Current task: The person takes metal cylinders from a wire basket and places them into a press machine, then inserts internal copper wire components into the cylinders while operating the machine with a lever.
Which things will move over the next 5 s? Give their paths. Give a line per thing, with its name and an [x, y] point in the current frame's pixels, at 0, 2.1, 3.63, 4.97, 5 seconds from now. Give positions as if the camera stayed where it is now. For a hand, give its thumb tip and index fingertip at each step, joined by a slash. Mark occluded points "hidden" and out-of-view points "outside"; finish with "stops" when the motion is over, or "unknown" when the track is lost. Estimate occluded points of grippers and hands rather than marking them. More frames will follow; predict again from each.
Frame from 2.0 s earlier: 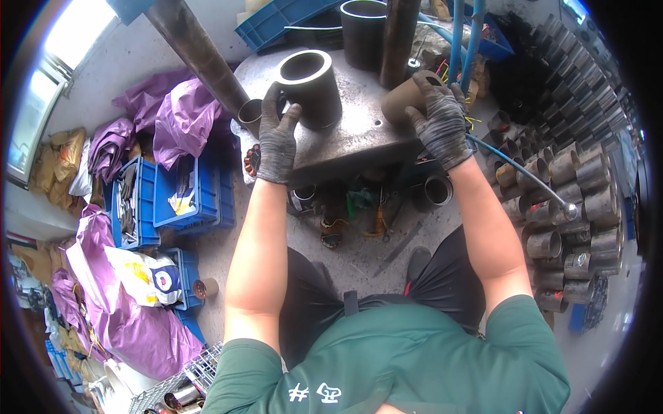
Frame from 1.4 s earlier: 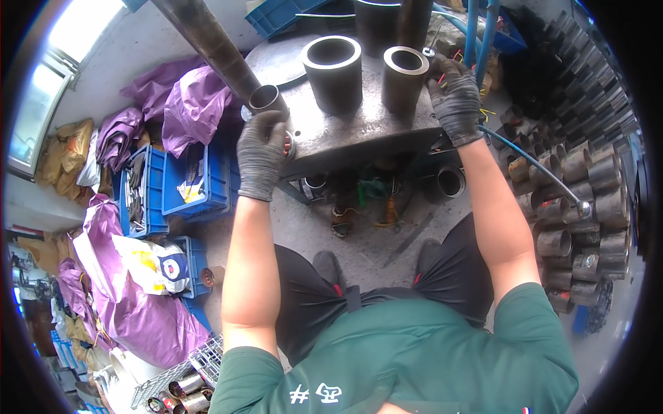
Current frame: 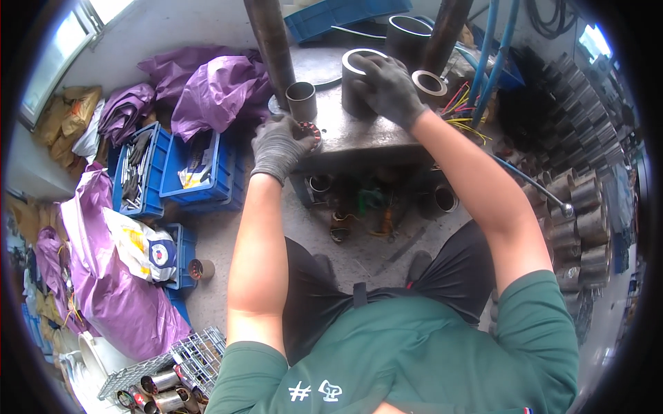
copper-wound stator: [307, 135] [501, 218] [441, 336] hidden hidden
left hand: [312, 141]/[297, 130] [371, 201]/[367, 191] [338, 209]/[336, 200] [300, 332]/[296, 330] [298, 331]/[294, 329]
right hand: [357, 86]/[354, 61] [501, 224]/[504, 218] [441, 334]/[454, 332] [463, 204]/[465, 193] [461, 201]/[463, 189]

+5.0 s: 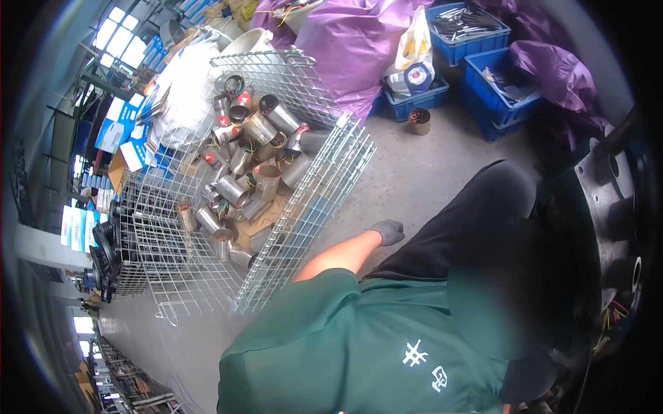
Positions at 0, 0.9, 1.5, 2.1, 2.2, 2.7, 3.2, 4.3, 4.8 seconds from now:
shiny steel motor casing: [241, 161] [241, 161] [241, 161] [241, 161] [238, 157] [549, 76] [578, 292] [573, 278] [572, 274]
tarnished steel motor casing: [267, 182] [261, 186] [257, 185] [211, 227] [211, 227] hidden hidden hidden hidden
left hand: [402, 236]/[399, 232] [273, 172]/[272, 172] [274, 219]/[272, 214] [215, 177]/[214, 177] [236, 152]/[239, 152] [518, 6]/[527, 46] [618, 237]/[609, 252] [608, 217]/[609, 223] [608, 210]/[607, 218]
right hand: [543, 347]/[550, 345] [565, 303]/[570, 298] [555, 309]/[560, 304] [548, 307]/[552, 301] [553, 316]/[557, 309] [581, 271]/[586, 251] [591, 314]/[581, 287] [582, 302]/[571, 287] [583, 302]/[574, 284]

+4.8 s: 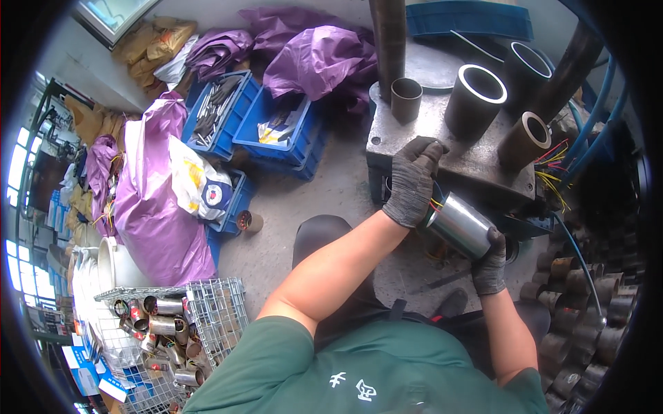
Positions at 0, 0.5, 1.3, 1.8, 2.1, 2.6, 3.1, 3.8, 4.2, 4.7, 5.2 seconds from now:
narrow thick-walled steel sleeve: [524, 141] [524, 141] [524, 141] [524, 141] [524, 141] [524, 141] [524, 141] [524, 141] [527, 139] [499, 167] [565, 52]
shiny steel motor casing: [460, 226] [485, 219] [537, 99] [525, 58] [501, 59] [499, 71] [494, 66] stops
blue lever with steel ball knob: [580, 261] [580, 261] [580, 261] [580, 261] [580, 261] [580, 261] [580, 261] [592, 258] [604, 224] [595, 216] [591, 238]
left hand: [437, 143]/[445, 148] [436, 137]/[445, 141] [411, 108]/[417, 104] [437, 123]/[443, 126] [436, 121]/[443, 125] [436, 122]/[445, 128] [440, 128]/[448, 132] [472, 190]/[469, 179] [520, 158]/[501, 110] [501, 175]/[490, 144] [536, 35]/outside
right hand: [498, 231]/[479, 217] [516, 228]/[503, 212] [566, 90]/[565, 74] [523, 50]/[530, 35] [492, 40]/[497, 25] [491, 35]/[500, 29] [536, 76]/[534, 57] [619, 268]/[626, 258] unknown

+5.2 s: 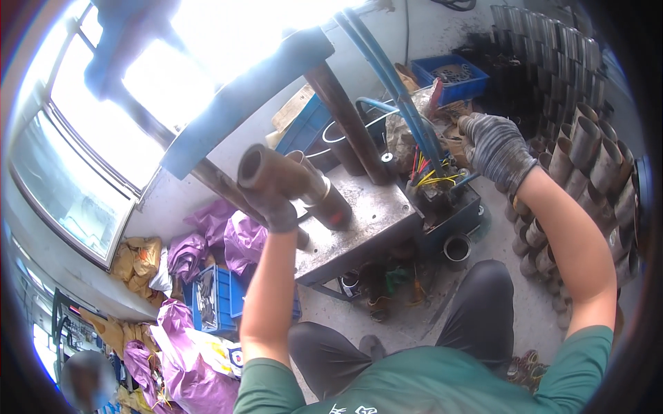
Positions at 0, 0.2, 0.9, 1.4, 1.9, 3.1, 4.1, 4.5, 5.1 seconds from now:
narrow thick-walled steel sleeve: [271, 172] [262, 155] [278, 157] [282, 157] [282, 157] [282, 157] [282, 157] [282, 157] hidden
small thin-walled steel tube: [300, 238] [300, 238] [300, 238] [288, 233] [248, 171] [249, 135] [256, 146] [263, 148] [278, 152]
blue lever with steel ball knob: [468, 178] [473, 187] [473, 195] [477, 193] [480, 199] [487, 227] [488, 227] [484, 226] [469, 225]
left hand: [269, 171]/[253, 156] [267, 136]/[256, 134] [288, 164]/[277, 156] [302, 231]/[280, 239] [260, 164]/[254, 163] [266, 135]/[256, 144] [274, 147]/[263, 149] [280, 149]/[265, 153] [299, 153]/[271, 157]
right hand: [465, 136]/[461, 130] [469, 152]/[472, 148] [480, 165]/[474, 151] [501, 173]/[498, 153] [509, 207]/[500, 190] [490, 279]/[498, 279] [490, 273]/[499, 277] [490, 276]/[499, 275] [494, 274]/[505, 271]

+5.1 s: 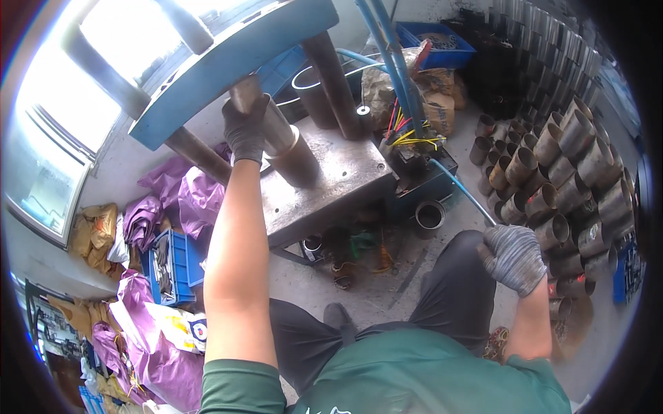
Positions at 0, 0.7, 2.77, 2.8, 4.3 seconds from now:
small thin-walled steel tube: [246, 94] [250, 89] [253, 199] stops
shiny steel motor casing: [276, 129] [276, 129] [269, 121] [267, 121] [295, 230]
blue lever with steel ball knob: [465, 191] [447, 115] [461, 157] [459, 157] [477, 170]
left hand: [269, 97]/[237, 101] [271, 93]/[231, 88] [285, 113]/[254, 105] [282, 113]/[251, 105] [252, 229]/[299, 201]
right hand: [483, 248]/[494, 246] [426, 45]/[430, 41] [479, 142]/[479, 129] [477, 143]/[478, 129] [349, 242]/[346, 241]

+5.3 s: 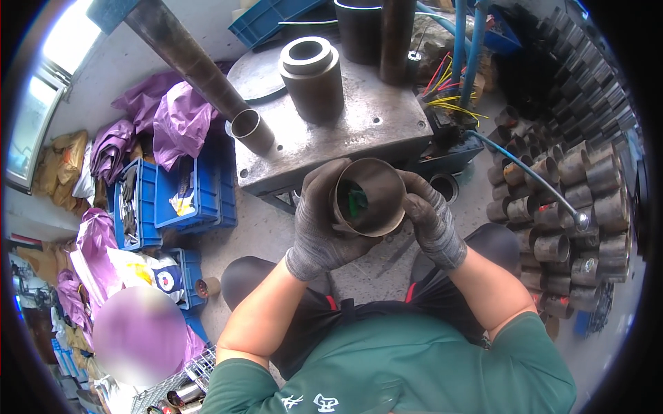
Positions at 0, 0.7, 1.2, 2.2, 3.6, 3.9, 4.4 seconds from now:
shiny steel motor casing: [369, 198] [399, 178] [483, 189] [437, 236] [469, 248] [486, 272] [490, 256]
left hand: [381, 229]/[346, 165] [366, 218]/[372, 184] [368, 226]/[385, 200] [315, 231]/[320, 215] [316, 244]/[319, 228] [318, 241]/[321, 226] [324, 245]/[325, 228]
right hand: [405, 197]/[386, 174] [417, 188]/[411, 182] [530, 182]/[529, 178] [443, 251]/[438, 251] [474, 253]/[472, 253] [496, 277]/[486, 276] [496, 261]/[491, 260]

